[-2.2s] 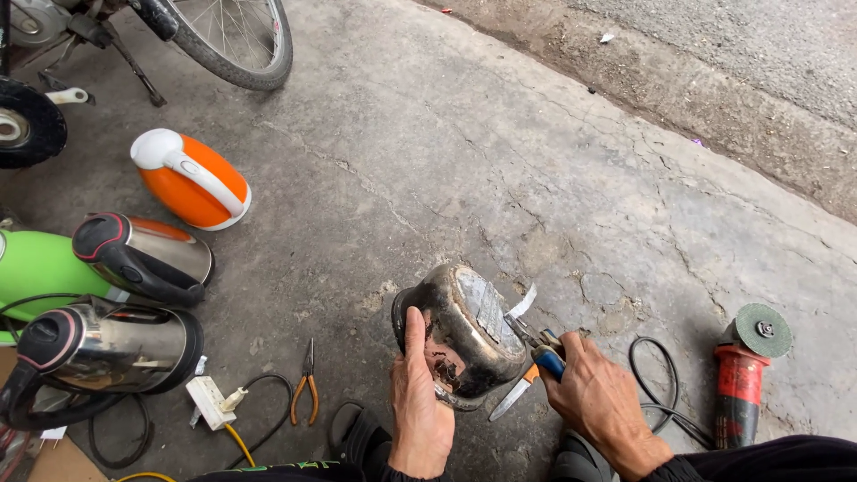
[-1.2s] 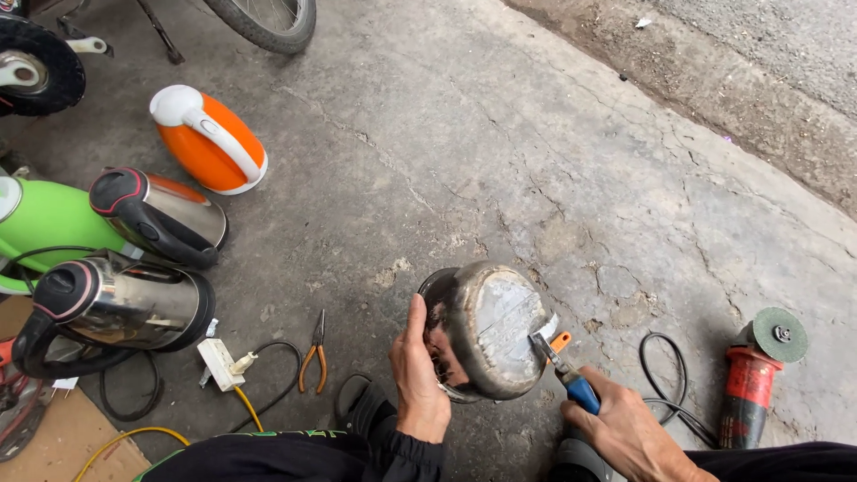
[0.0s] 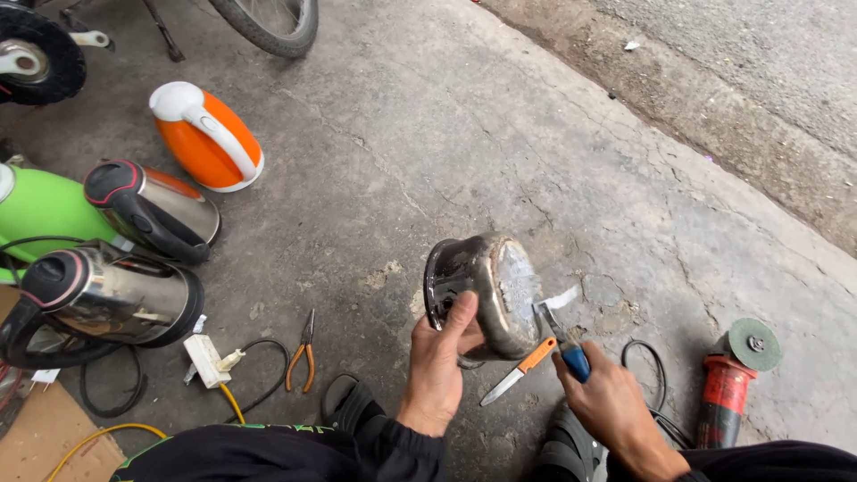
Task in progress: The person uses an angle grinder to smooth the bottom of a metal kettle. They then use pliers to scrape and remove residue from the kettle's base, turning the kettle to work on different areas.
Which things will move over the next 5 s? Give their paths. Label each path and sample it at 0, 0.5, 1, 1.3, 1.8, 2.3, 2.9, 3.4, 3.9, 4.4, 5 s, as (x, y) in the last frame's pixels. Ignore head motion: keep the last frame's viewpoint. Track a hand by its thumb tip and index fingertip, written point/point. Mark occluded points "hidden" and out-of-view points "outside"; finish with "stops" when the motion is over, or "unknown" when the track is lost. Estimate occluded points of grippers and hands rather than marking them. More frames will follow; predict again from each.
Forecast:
steel pot with worn base: (482, 297) (464, 299) (458, 303) (463, 306) (473, 296) (476, 300) (453, 305) (458, 305) (457, 308) (464, 309) (472, 306)
blue-handled pliers: (564, 343) (536, 339) (526, 343) (541, 358) (544, 360) (551, 341) (518, 346) (513, 346) (520, 345) (529, 350) (546, 371)
left hand: (466, 305)/(473, 303) (460, 304)/(440, 309) (444, 303)/(443, 306) (399, 299)/(415, 291) (399, 291)/(424, 271) (447, 301)/(459, 316) (439, 314)/(442, 317) (442, 292)/(451, 296) (418, 301)/(408, 305) (424, 306)/(426, 307) (396, 295)/(426, 276)
right hand: (555, 355)/(568, 370) (546, 371)/(552, 353) (523, 352)/(543, 363) (539, 386)/(540, 382) (541, 389)/(538, 385) (547, 358)/(571, 350) (539, 372)/(526, 344) (543, 365)/(565, 343) (525, 377)/(543, 328) (523, 359)/(548, 359) (538, 407)/(546, 404)

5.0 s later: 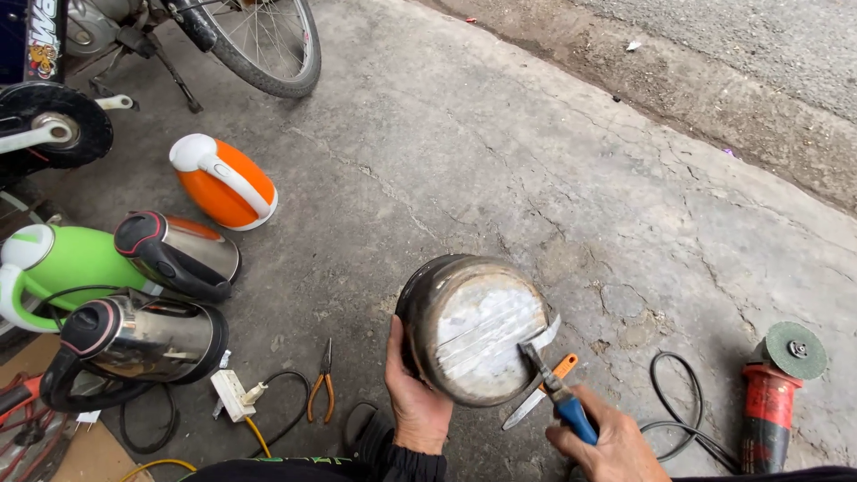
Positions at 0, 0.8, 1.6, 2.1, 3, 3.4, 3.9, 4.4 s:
steel pot with worn base: (473, 329) (489, 316) (464, 344) (451, 342) (456, 341) (469, 341) (488, 320) (472, 332)
blue-handled pliers: (557, 391) (573, 368) (546, 357) (535, 356) (558, 376) (571, 421) (577, 376) (555, 345)
left hand: (395, 323)/(426, 301) (419, 317)/(442, 290) (438, 329)/(459, 336) (428, 327)/(450, 352) (378, 330)/(396, 316) (379, 316)/(428, 299) (412, 306)/(442, 288) (419, 318)/(426, 380)
right hand: (551, 429)/(559, 426) (569, 396)/(583, 411) (546, 383)/(565, 344) (538, 373)/(561, 357) (562, 411)/(576, 407) (577, 459)/(584, 438) (570, 405)/(599, 420) (554, 360)/(583, 350)

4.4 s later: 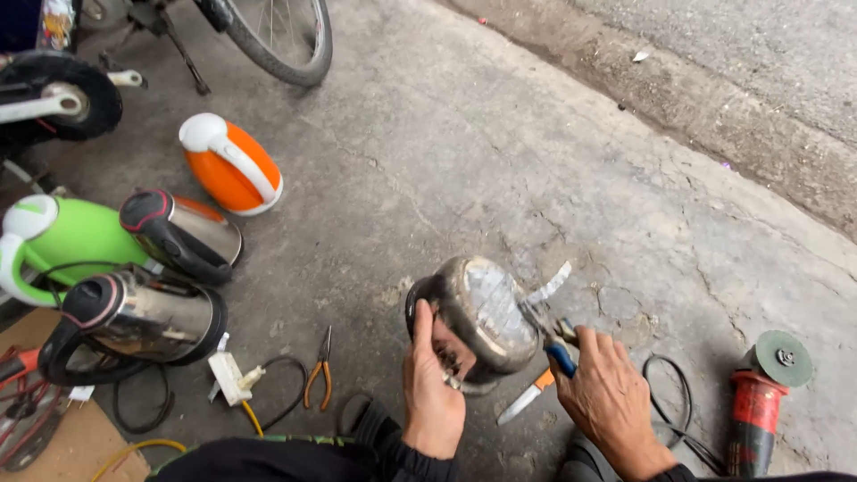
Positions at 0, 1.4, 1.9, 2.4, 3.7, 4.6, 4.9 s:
steel pot with worn base: (474, 321) (466, 326) (469, 337) (479, 338) (469, 327) (470, 313) (458, 315)
blue-handled pliers: (552, 341) (547, 342) (557, 379) (562, 426) (557, 377) (537, 353) (523, 350)
left hand: (422, 306)/(426, 366) (420, 316)/(447, 309) (396, 314)/(417, 308) (397, 289)/(445, 298) (436, 306)/(442, 293) (472, 306)/(462, 298) (448, 311)/(439, 296)
right hand: (550, 356)/(578, 348) (544, 354)/(577, 349) (552, 411)/(573, 407) (546, 469)/(557, 457) (564, 389)/(549, 417) (528, 374)/(551, 359) (519, 371)/(541, 369)

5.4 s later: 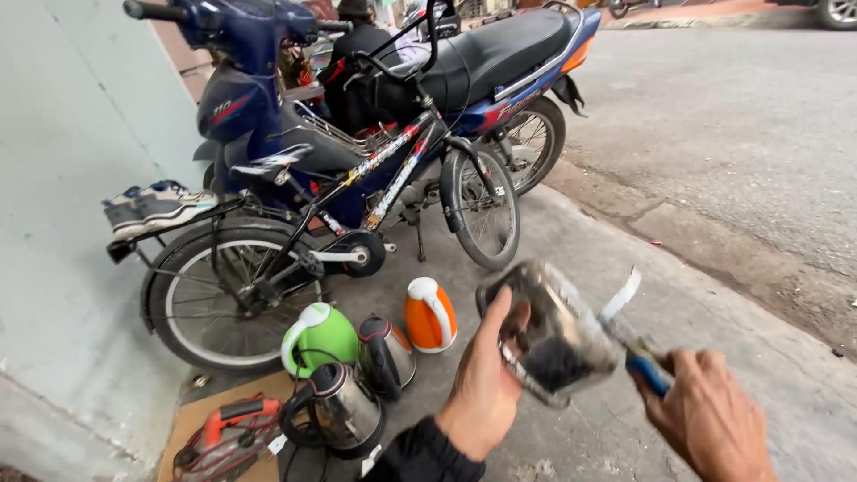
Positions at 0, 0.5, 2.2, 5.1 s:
steel pot with worn base: (549, 332) (557, 325) (523, 340) outside
blue-handled pliers: (640, 359) (638, 367) outside hidden
white power strip with yellow cord: (376, 480) (376, 480) hidden (357, 478)
left hand: (507, 294)/(526, 291) (497, 283)/(504, 340) (468, 306)/(490, 299) outside
right hand: (631, 371)/(665, 366) (636, 391)/(660, 384) outside unknown

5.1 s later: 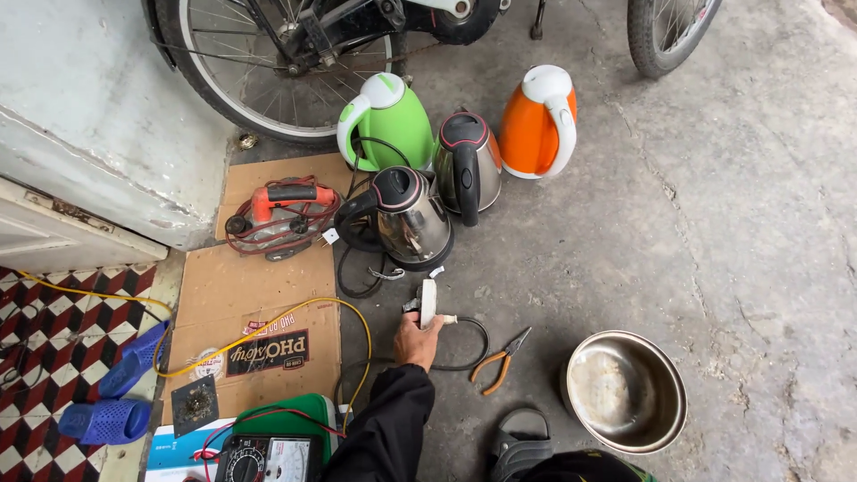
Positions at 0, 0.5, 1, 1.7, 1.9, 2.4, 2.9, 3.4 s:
steel pot with worn base: (624, 391) (624, 391) (624, 391) (604, 366) (670, 411) (731, 471) (741, 477) outside
white power strip with yellow cord: (427, 303) (435, 388) (437, 396) stops
left hand: (438, 317)/(422, 319) (430, 403)/(422, 404) (388, 296)/(379, 267) (605, 433)/(604, 419) (692, 427)/(675, 420) (709, 442)/(718, 429) (683, 419)/(695, 399) (698, 429)/(703, 402)

